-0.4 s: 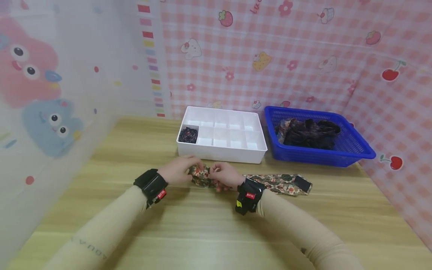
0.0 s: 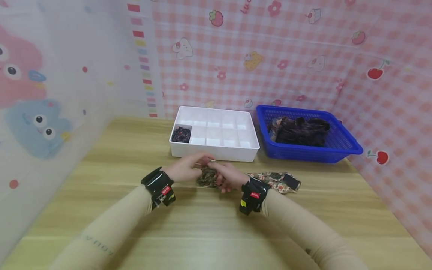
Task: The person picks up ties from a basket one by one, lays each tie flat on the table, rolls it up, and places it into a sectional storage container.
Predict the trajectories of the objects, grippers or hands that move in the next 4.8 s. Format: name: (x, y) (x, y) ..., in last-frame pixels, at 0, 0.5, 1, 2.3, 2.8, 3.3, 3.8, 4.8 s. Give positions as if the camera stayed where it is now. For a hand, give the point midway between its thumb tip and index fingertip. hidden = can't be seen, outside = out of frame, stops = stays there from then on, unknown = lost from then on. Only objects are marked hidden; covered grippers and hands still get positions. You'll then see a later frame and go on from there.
beige, green and red floral tie: (209, 177) (223, 182) (212, 178) (229, 180) (203, 172) (216, 179) (222, 180) (226, 183)
left hand: (208, 164) (222, 172) (206, 173) (226, 168) (195, 162) (215, 164) (226, 167) (228, 173)
right hand: (210, 169) (227, 178) (219, 175) (235, 174) (212, 171) (222, 170) (229, 185) (233, 179)

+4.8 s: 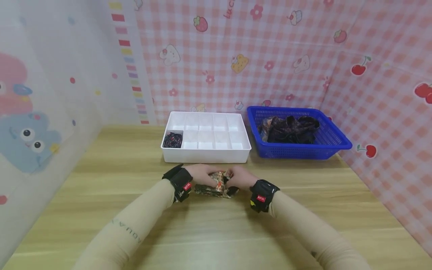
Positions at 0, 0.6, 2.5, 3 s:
beige, green and red floral tie: (219, 185) (201, 189) (191, 139) (191, 139)
left hand: (220, 175) (210, 179) (221, 185) (221, 192)
right hand: (226, 181) (216, 173) stops

